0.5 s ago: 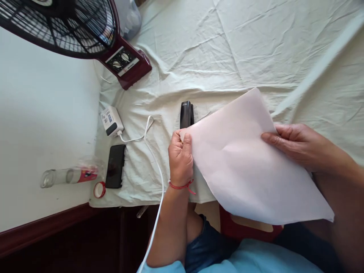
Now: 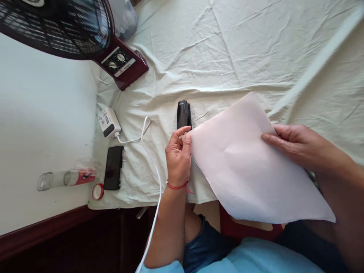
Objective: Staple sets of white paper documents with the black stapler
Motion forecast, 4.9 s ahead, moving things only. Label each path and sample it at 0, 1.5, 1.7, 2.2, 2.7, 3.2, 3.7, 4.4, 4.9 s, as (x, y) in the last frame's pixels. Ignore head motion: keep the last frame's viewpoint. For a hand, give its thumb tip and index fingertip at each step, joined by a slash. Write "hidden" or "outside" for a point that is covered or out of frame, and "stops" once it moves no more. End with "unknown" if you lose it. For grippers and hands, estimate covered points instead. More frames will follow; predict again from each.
stack of white paper sheets: (251, 163) (251, 160) (252, 163) (254, 164) (253, 165) (256, 175) (259, 174) (260, 176) (262, 177)
left hand: (192, 132)/(191, 128) (198, 138)/(193, 148) (199, 140)/(192, 149) (196, 145)/(195, 148) (197, 140)/(195, 145) (205, 138)/(204, 147) (205, 139)/(202, 149) stops
right hand: (257, 140)/(262, 146) (261, 130)/(265, 137) (261, 132)/(261, 132) (262, 130)/(265, 136) (260, 131)/(264, 136) (254, 118)/(250, 122) (212, 125)/(207, 128) (211, 127)/(212, 134) (215, 127)/(215, 133)

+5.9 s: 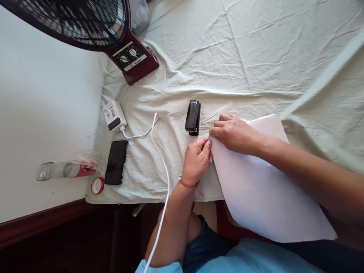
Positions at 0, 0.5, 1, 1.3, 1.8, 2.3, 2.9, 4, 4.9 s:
stack of white paper sheets: (268, 183) (254, 182) (242, 173) (241, 180) (238, 177) (244, 178) (251, 177) (247, 148) (243, 130)
black stapler: (193, 117) (193, 117) (193, 117) (193, 117) (193, 117) (193, 117) (197, 117) (200, 119) (200, 119)
left hand: (212, 140)/(213, 152) (203, 139)/(202, 150) (197, 137)/(194, 149) (191, 139)/(189, 149) (185, 133)/(183, 125) (183, 139)/(190, 119) (189, 141)/(204, 124) (207, 136)/(205, 140) (215, 128)/(204, 140)
right hand: (214, 135)/(218, 140) (230, 122)/(233, 130) (258, 120)/(255, 115) (242, 136)/(243, 141) (246, 130)/(245, 137) (251, 129)/(250, 138) (257, 128)/(252, 134) (264, 109)/(258, 110) (268, 106)/(270, 109)

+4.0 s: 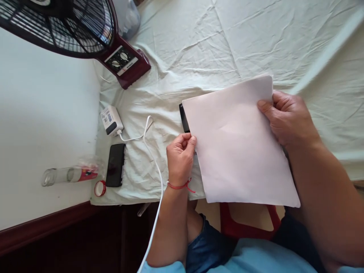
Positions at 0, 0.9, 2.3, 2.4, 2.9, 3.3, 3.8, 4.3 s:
stack of white paper sheets: (239, 144) (235, 125) (237, 124) (237, 124) (238, 122) (236, 122) (232, 120) (234, 135)
left hand: (198, 134)/(197, 139) (205, 126)/(196, 138) (198, 129)/(198, 131) (199, 129)/(197, 131) (193, 130)/(184, 131) (189, 133)/(184, 133) (193, 130)/(185, 133) (194, 130)/(186, 135)
right hand: (254, 102)/(249, 104) (259, 98)/(262, 101) unknown

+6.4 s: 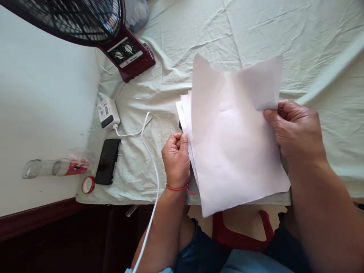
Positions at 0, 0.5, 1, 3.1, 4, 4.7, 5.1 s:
stack of white paper sheets: (236, 138) (235, 138) (233, 137) (230, 139) (230, 145) stops
left hand: (189, 132)/(188, 139) (190, 133)/(191, 140) (192, 134)/(193, 141) (190, 136)/(195, 141) (188, 137)/(194, 147) stops

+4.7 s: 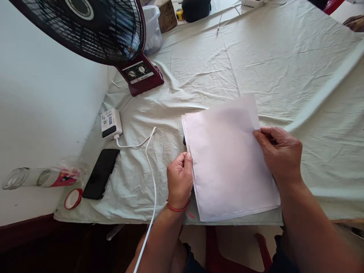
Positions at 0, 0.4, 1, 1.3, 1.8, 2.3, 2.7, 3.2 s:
left hand: (190, 152)/(194, 164) (191, 153)/(195, 164) (189, 153)/(194, 162) (190, 153)/(193, 163) (188, 153)/(191, 163) (191, 152)/(192, 162) (192, 151)/(192, 161) (202, 149)/(199, 151)
right hand: (254, 132)/(254, 132) (254, 134)/(252, 134) (252, 134)/(251, 137) (250, 138)/(249, 140) (249, 139)/(248, 139) unknown

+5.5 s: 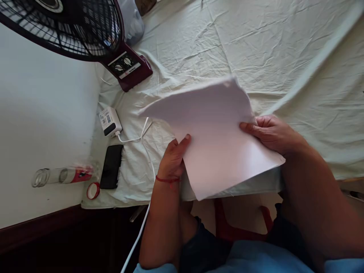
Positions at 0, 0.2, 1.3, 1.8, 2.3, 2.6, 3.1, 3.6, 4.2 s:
stack of white paper sheets: (215, 135) (213, 137) (238, 175) (239, 169) stops
left hand: (195, 133)/(194, 139) (191, 131)/(187, 135) (191, 137)/(190, 133) (189, 135)/(190, 137) (189, 132)/(189, 134) (189, 132)/(188, 134) (187, 130)/(180, 128) (176, 134)/(181, 120) (179, 130)/(173, 124)

